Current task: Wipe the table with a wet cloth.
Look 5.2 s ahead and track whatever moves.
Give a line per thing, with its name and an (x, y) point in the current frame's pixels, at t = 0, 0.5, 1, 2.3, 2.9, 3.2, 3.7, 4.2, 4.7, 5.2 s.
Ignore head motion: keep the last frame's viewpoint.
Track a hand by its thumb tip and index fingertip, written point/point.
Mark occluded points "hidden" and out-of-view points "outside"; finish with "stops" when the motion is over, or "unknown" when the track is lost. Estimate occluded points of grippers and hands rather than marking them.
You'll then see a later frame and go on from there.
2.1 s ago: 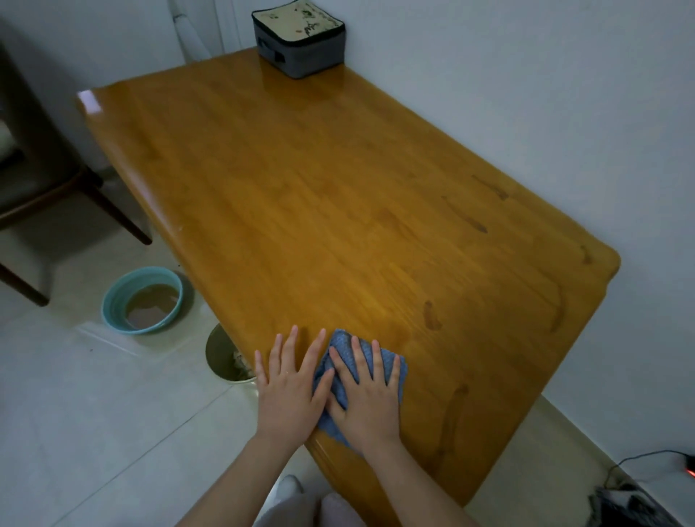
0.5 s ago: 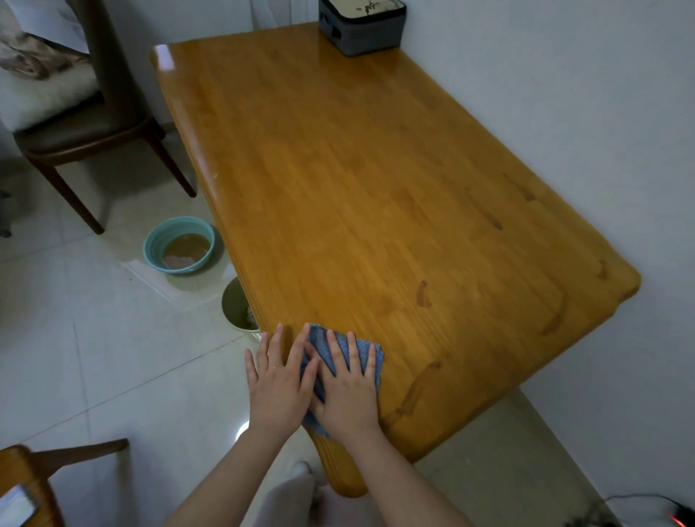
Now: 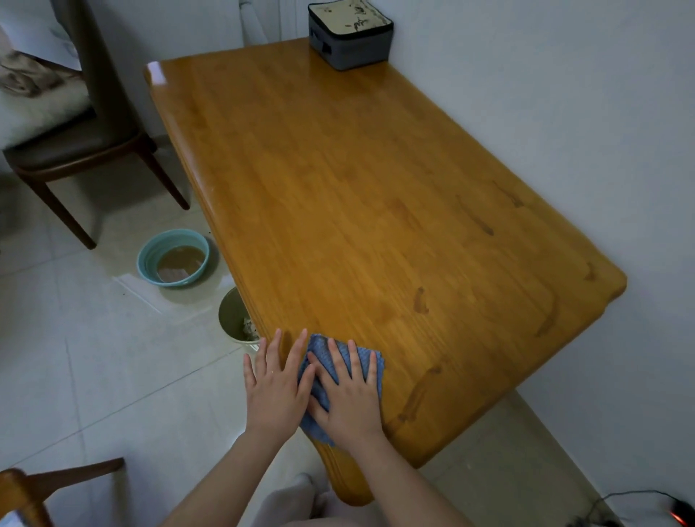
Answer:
blue cloth: (340, 388) (335, 394) (341, 393) (348, 362) (353, 352) (352, 348) (350, 352) (346, 367) (339, 359) (353, 238)
left hand: (311, 360)/(301, 329) (304, 379)/(304, 367) (299, 383)/(301, 377) (348, 444)/(342, 407) (335, 399)/(333, 407) (365, 398)/(342, 410) (338, 396)/(333, 387) (309, 391)/(315, 385) (295, 326)/(307, 328) (265, 183)/(274, 177)
right hand: (305, 390)/(314, 354) (324, 387)/(331, 362) (334, 421)/(344, 414) (376, 383)/(361, 371) (365, 401)/(360, 395) (354, 396)/(358, 392) (349, 396)/(345, 389) (342, 377)/(341, 378) (390, 332)/(377, 327) (453, 183)/(450, 193)

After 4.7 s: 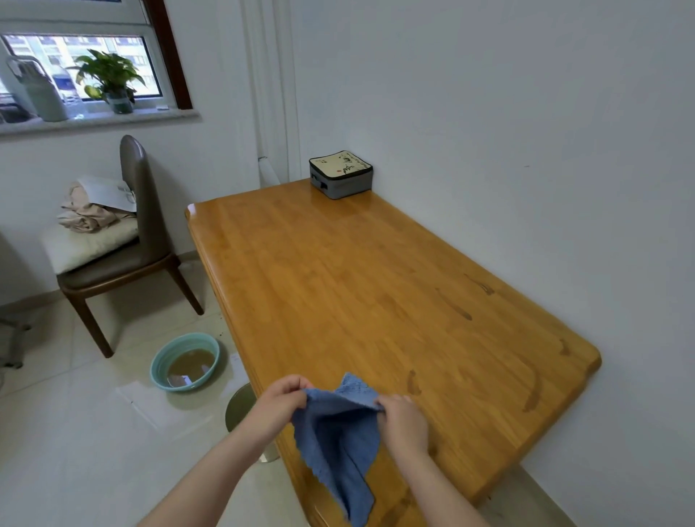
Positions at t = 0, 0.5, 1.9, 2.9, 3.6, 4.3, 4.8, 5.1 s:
blue cloth: (339, 437) (345, 327) (330, 393) (303, 389) (299, 390) (297, 394) (317, 423) (331, 465)
left hand: (301, 403)/(310, 403) (279, 290)/(285, 287) (275, 387)/(270, 362) (291, 396)/(291, 387) (297, 398)/(283, 390) (272, 393)/(262, 382) (303, 409)/(310, 389) (320, 456)/(322, 426)
right hand: (384, 411)/(374, 408) (417, 281)/(416, 288) (371, 362)/(380, 351) (307, 374)/(314, 375) (310, 404)/(313, 402) (284, 396)/(282, 378) (304, 432)/(303, 405) (324, 466)/(323, 440)

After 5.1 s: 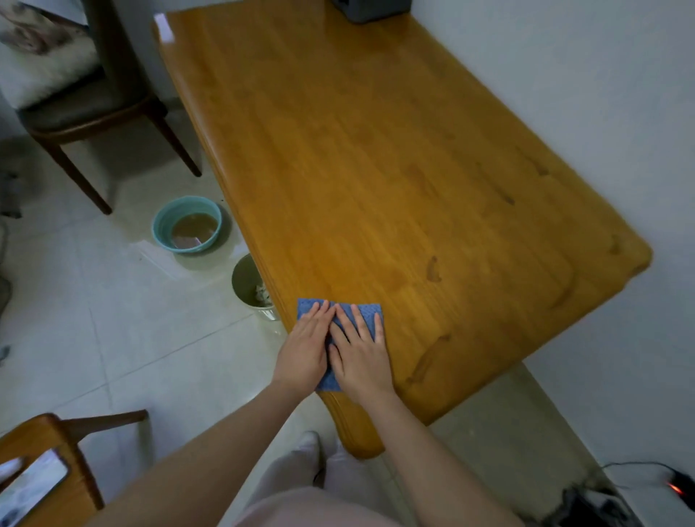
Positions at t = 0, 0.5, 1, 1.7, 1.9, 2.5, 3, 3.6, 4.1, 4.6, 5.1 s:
blue cloth: (339, 342) (349, 370) (394, 381) (423, 350) (425, 329) (437, 268) (417, 298) (387, 390) (485, 336) (566, 275) (578, 251)
left hand: (327, 334)/(330, 305) (344, 369)/(336, 337) (385, 383)/(363, 357) (420, 349)/(391, 321) (425, 330)/(406, 294) (427, 266)/(407, 241) (370, 311)/(356, 282) (347, 351)/(331, 321) (429, 334)/(410, 301) (488, 291)/(457, 265) (496, 285)/(467, 261)
right hand: (331, 342)/(330, 318) (351, 373)/(350, 339) (404, 381)/(395, 347) (429, 347)/(420, 316) (432, 327)/(426, 298) (440, 264)/(429, 241) (392, 309)/(390, 277) (357, 409)/(350, 364) (463, 346)/(461, 311) (547, 282)/(542, 255) (557, 250)/(552, 227)

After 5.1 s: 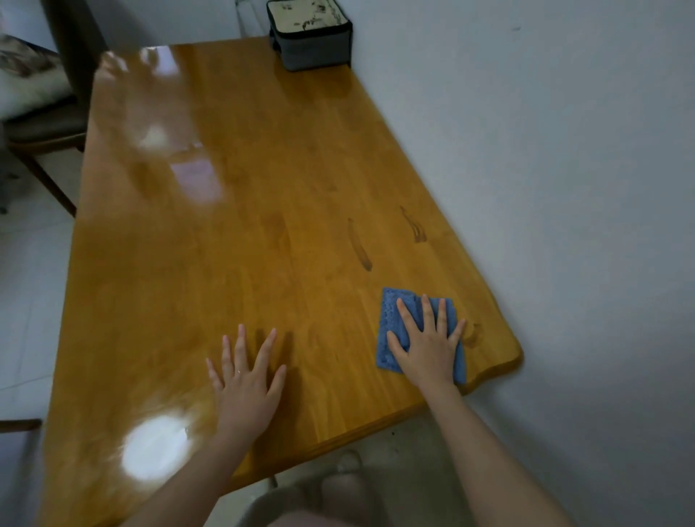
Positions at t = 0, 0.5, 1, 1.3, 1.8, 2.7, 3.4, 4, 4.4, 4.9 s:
blue cloth: (420, 335) (370, 378) (438, 364) (468, 344) (412, 302) (355, 208) (426, 291) (410, 221) (397, 226) (431, 289)
left hand: (284, 363)/(270, 328) (271, 377)/(264, 334) (296, 367)/(287, 323) (341, 340)/(322, 307) (331, 320)/(306, 292) (290, 306)/(269, 278) (331, 317)/(309, 290) (312, 306)/(297, 280) (305, 312)/(289, 289) (336, 322)/(319, 292)
right hand: (391, 331)/(403, 302) (334, 383)/(346, 347) (411, 362)/(420, 336) (440, 342)/(445, 312) (383, 315)/(379, 285) (329, 216)/(329, 193) (400, 303)/(399, 274) (385, 225)/(394, 198) (375, 231)/(380, 205) (409, 301)/(403, 272)

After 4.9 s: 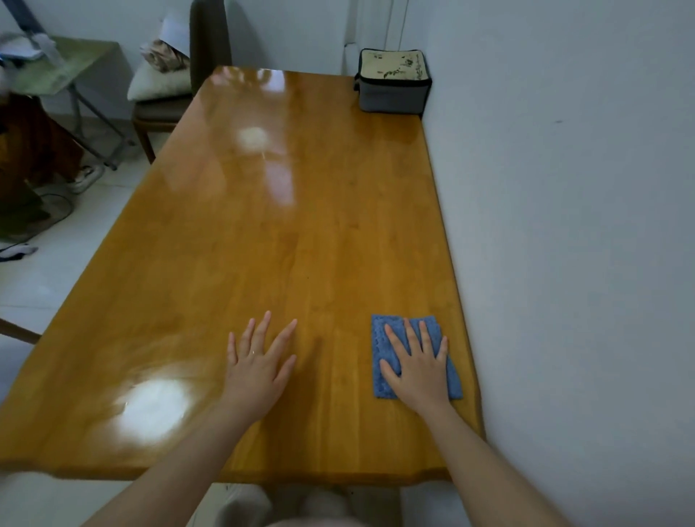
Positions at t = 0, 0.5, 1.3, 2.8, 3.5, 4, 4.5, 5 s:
blue cloth: (413, 356) (421, 445) (369, 322) (192, 424) (424, 442) (328, 429) (132, 417) (105, 367)
left hand: (292, 355)/(291, 320) (309, 364)/(304, 325) (274, 363)/(272, 327) (120, 376)/(107, 339) (189, 429)/(178, 386) (115, 417)/(105, 374) outside outside/(4, 315)
right hand: (384, 361)/(391, 328) (386, 456)/(398, 406) (336, 318)/(352, 288) (146, 456)/(152, 411) (393, 427)/(417, 392) (292, 412)/(324, 380) (72, 424)/(132, 367) (46, 374)/(97, 336)

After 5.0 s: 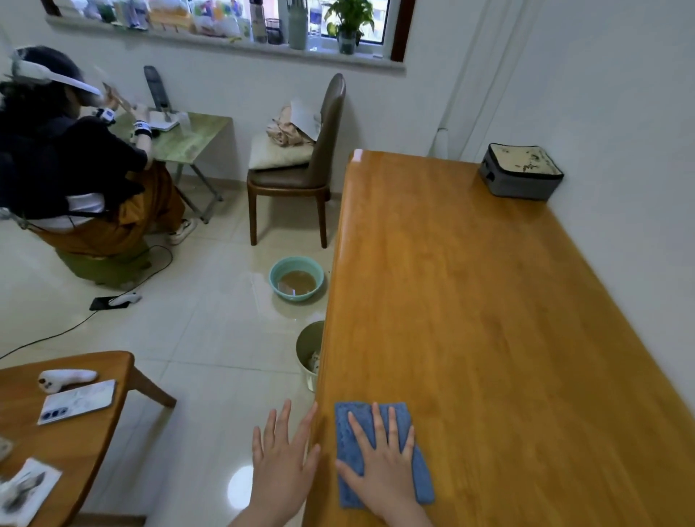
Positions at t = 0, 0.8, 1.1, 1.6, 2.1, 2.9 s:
blue cloth: (381, 453) (357, 359) (358, 329) (360, 254) (360, 212) (325, 201)
left hand: (317, 444)/(309, 397) (270, 328)/(281, 307) (265, 286)/(275, 272) (296, 226)/(300, 208) (286, 192)/(288, 177) (282, 211)/(286, 202)
right hand: (333, 459)/(353, 416) (327, 345)/(358, 328) (331, 315)/(359, 301) (335, 244)/(358, 239) (342, 208)/(358, 198) (317, 201)/(324, 194)

